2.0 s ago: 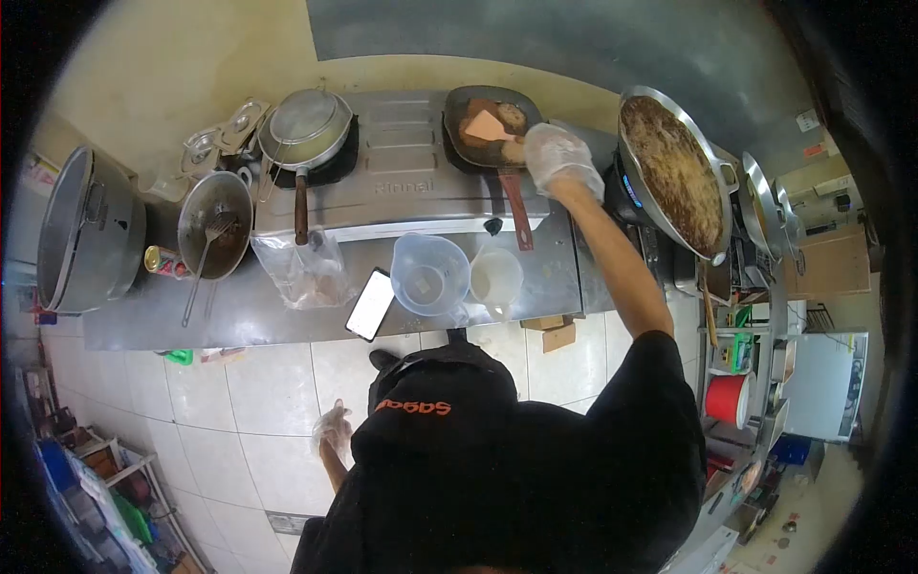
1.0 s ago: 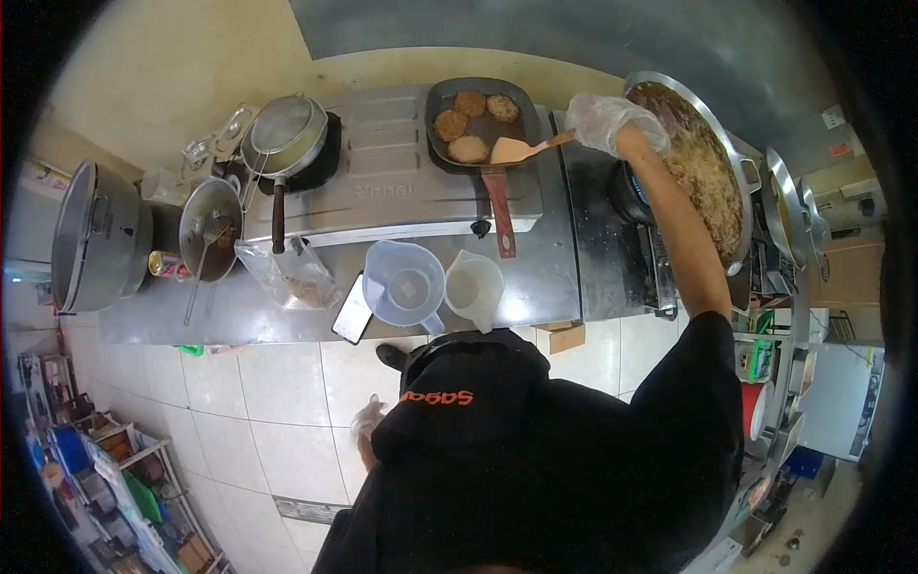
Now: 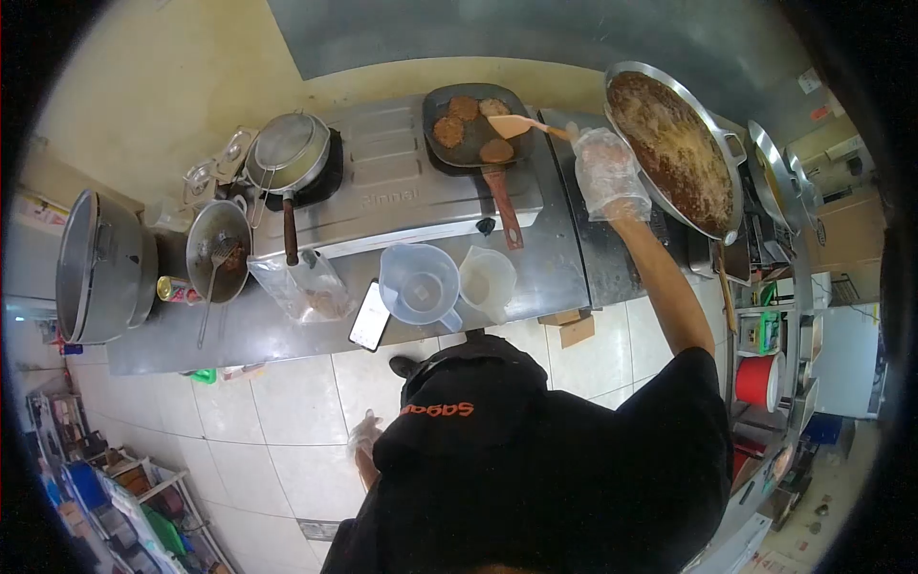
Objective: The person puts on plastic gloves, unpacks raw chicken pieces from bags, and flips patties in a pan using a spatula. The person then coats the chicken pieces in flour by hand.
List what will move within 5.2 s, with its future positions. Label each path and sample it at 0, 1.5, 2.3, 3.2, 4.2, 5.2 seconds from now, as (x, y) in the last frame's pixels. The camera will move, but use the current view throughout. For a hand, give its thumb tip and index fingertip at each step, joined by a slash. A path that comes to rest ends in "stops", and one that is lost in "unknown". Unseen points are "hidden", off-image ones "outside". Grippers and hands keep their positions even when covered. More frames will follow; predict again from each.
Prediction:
peach spatula with wooden handle: (532, 125) (521, 106) (529, 107) (543, 95) (541, 130) (551, 109)
left hand: (372, 410)/(385, 417) (368, 388)/(377, 391) (545, 237)/(525, 232) (515, 204)/(519, 206) (501, 224)/(508, 221) (509, 207)/(511, 208)
right hand: (582, 139)/(590, 141) (555, 119)/(567, 117) (576, 128)/(578, 129) (599, 147)/(599, 129) (588, 156)/(588, 161) (601, 138)/(602, 142)

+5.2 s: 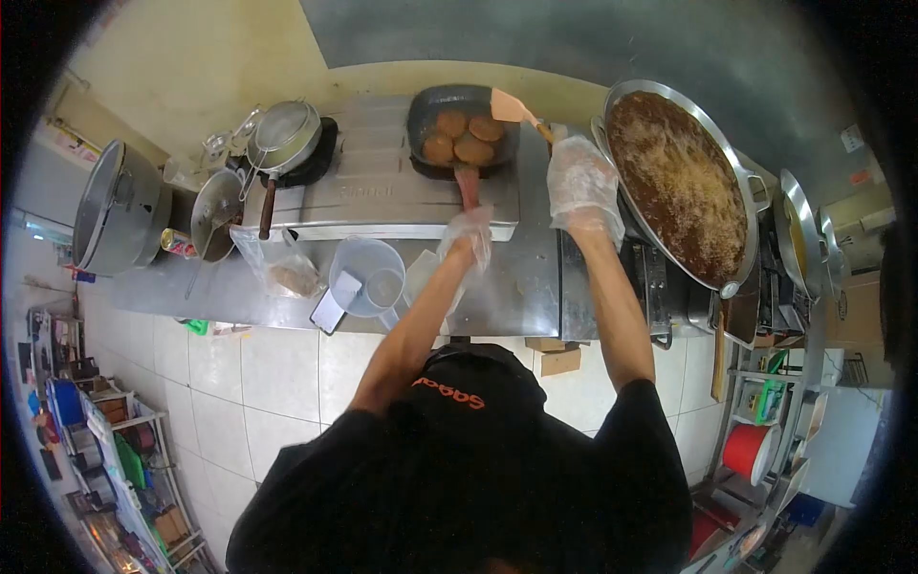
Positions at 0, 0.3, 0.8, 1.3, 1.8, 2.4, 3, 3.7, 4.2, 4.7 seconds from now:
peach spatula with wooden handle: (528, 116) (488, 137) (530, 144) (493, 135) (479, 156) (476, 174) (476, 174) (476, 174) hidden hidden
left hand: (482, 218)/(485, 219) (466, 227)/(477, 221) (476, 226)/(484, 224) (483, 220)/(482, 221) (297, 284)/(276, 252) (286, 311)/(286, 294) (510, 543)/(554, 499) (625, 385)/(622, 386) (645, 339)/(641, 330) (704, 410)/(692, 402)
right hand: (562, 148)/(567, 153) (535, 154)/(539, 158) (562, 164)/(564, 169) (525, 171)/(517, 187) (463, 202)/(473, 216) (485, 242)/(486, 235) (582, 528)/(595, 531) (589, 561)/(586, 555) (566, 569)/(561, 564) (707, 532)/(706, 527)

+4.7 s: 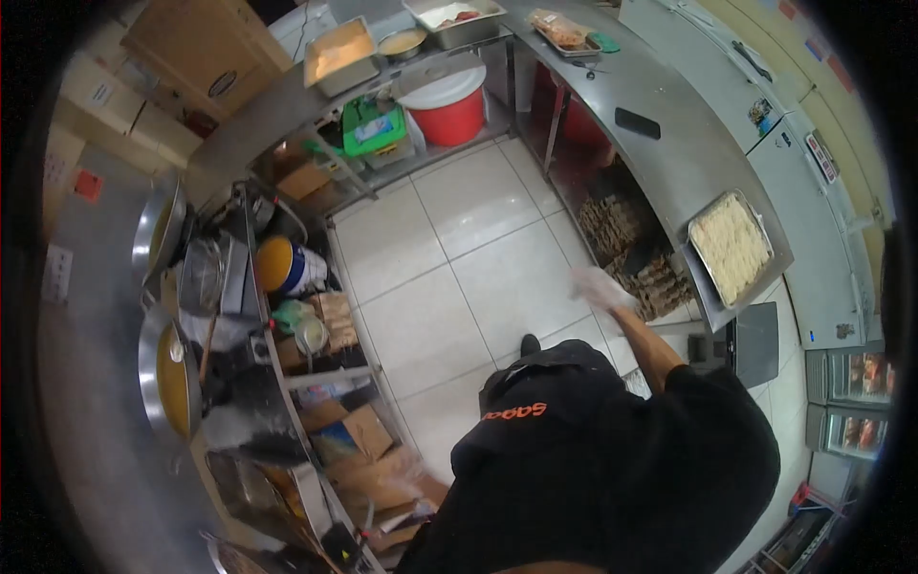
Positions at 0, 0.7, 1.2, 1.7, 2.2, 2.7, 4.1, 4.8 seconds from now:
clear plastic bag of chicken: (559, 29) (559, 29) (559, 29) (563, 28) (569, 23) (551, 12) (539, 10) (529, 3)
left hand: (391, 451)/(396, 443) (403, 65)/(402, 72) (533, 6)/(527, 7) (549, 7)/(550, 9) (557, 5)/(556, 5) outside outside outside
right hand: (579, 283)/(571, 278) (546, 106)/(548, 109) (571, 16)/(592, 23) (584, 31)/(589, 32) (594, 29)/(598, 30) (567, 15)/(566, 13) (558, 22)/(555, 20) (550, 11)/(554, 12)

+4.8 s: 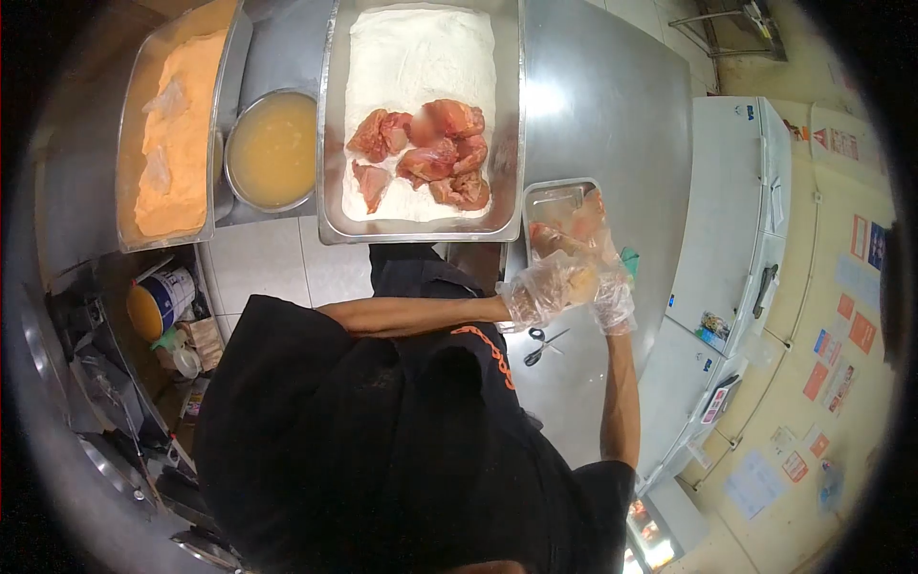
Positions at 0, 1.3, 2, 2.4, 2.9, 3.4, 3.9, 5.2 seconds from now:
clear plastic bag of chicken: (578, 251) (581, 244) (612, 242) stops
raw chicken piece with yellow fat: hidden hidden (673, 286) (650, 298) (446, 238) (352, 242) (309, 207) (342, 255)
ragged raw chicken piece: hidden (601, 282) (655, 347) (629, 356) (490, 286) hidden hidden (468, 216)
small red chicken piece: (396, 131) (396, 131) (396, 131) (396, 131) (396, 131) (391, 138) hidden (368, 109)
pink raw chicken piece: (427, 161) (427, 161) (427, 161) (427, 161) (427, 161) (424, 155) (419, 150) (386, 200)
left hand: (582, 290)/(585, 277) (569, 268)/(568, 250) (654, 329)/(690, 286) (639, 289)/(648, 264) (456, 272)/(449, 222) (342, 270)/(350, 227) (303, 224)/(317, 197) (323, 268)/(338, 241)
right hand: (589, 281)/(594, 282) (608, 292)/(616, 256) (667, 327)/(672, 315) (653, 315)/(663, 283) (478, 253)/(484, 234) (406, 144)/(411, 139) (417, 116)/(425, 109) (439, 169)/(441, 167)

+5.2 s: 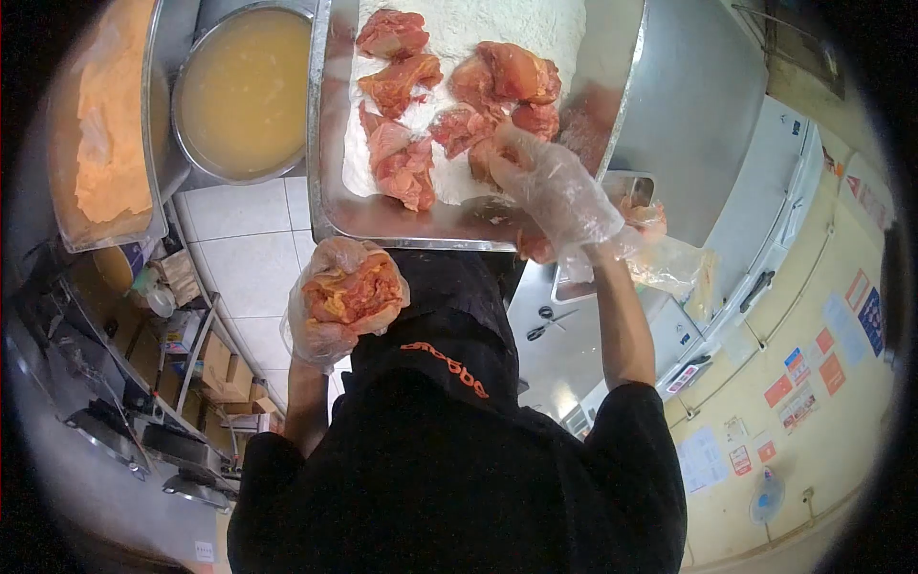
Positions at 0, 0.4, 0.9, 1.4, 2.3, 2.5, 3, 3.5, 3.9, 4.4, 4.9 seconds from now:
clear plastic bag of chicken: (660, 258) (660, 258) (660, 258) (660, 258) (660, 258) (660, 258) (660, 258) (660, 258) (660, 258) (660, 258) (640, 254)
raw chicken piece with yellow fat: (354, 293) (373, 312) (360, 300) (316, 252) (349, 274) (365, 309) (472, 234) (464, 181) (471, 156) hidden hidden
ragged raw chicken piece: (536, 247) hidden hidden hidden (551, 283) (491, 323) (446, 259) (489, 148) (506, 139) (510, 151) (510, 151)
rounded raw chicken piece: (519, 72) (504, 66) (464, 29) (442, 18) stops
large raw chicken piece: (478, 83) (478, 83) (478, 83) (501, 76) (502, 77) (502, 77) (502, 77) (502, 77) (502, 77) hidden hidden
left hand: (333, 331)/(344, 256) (317, 308)/(363, 278) (321, 298)/(354, 262) (267, 228)/(311, 218) (302, 270)/(340, 240) (314, 312)/(364, 261) (487, 244)/(460, 193) (489, 214)/(479, 160) (482, 149)/(466, 112) (567, 209)/(563, 182) (622, 285)/(656, 250)
right hand: (505, 165)/(505, 157) (537, 99)/(534, 85) (511, 48)/(515, 49) (495, 123)/(497, 103) (585, 201)/(575, 196) (499, 283)/(495, 265) (475, 297)/(493, 193) (550, 235)/(563, 165) (603, 194)/(619, 145) (703, 289)/(717, 278) (649, 259)/(652, 245)

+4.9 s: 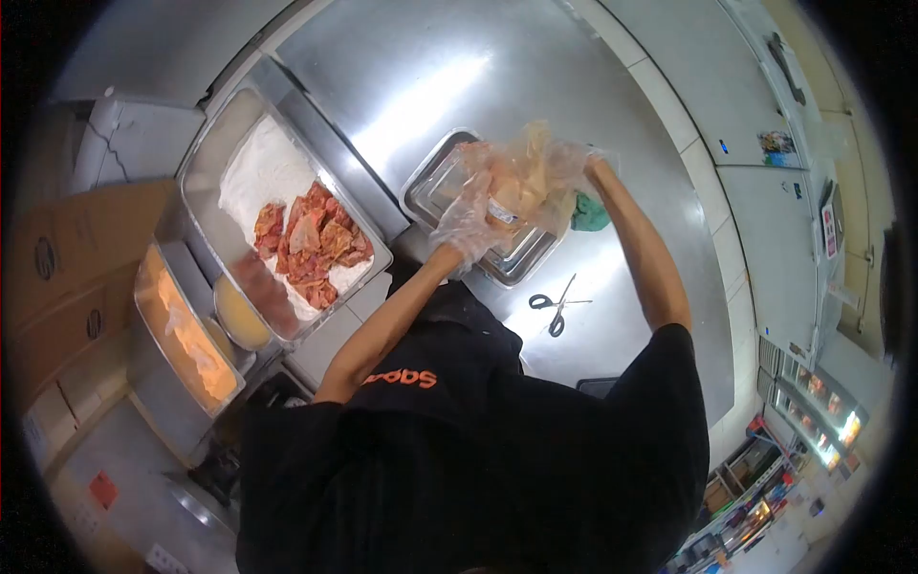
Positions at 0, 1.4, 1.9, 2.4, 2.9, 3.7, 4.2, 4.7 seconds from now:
clear plastic bag of chicken: (519, 184) (525, 233) (529, 233) (495, 212) stops
raw chicken piece with pale skin: hidden (537, 247) (544, 246) (466, 206) (283, 254) (306, 233) (303, 239) hidden
left hand: (507, 227)/(489, 174) (529, 286)/(509, 233) (530, 280)/(510, 236) (417, 277)/(416, 237) (262, 317)/(252, 303) (231, 196)/(229, 194) (307, 265)/(304, 261) (323, 286)/(319, 280)
right hand: (543, 174)/(538, 162) (543, 247)/(545, 243) (568, 252)/(564, 243) (457, 212)/(463, 189) (243, 249)/(251, 213) (266, 140)/(266, 130) (287, 201)/(298, 180) (290, 259)/(306, 226)

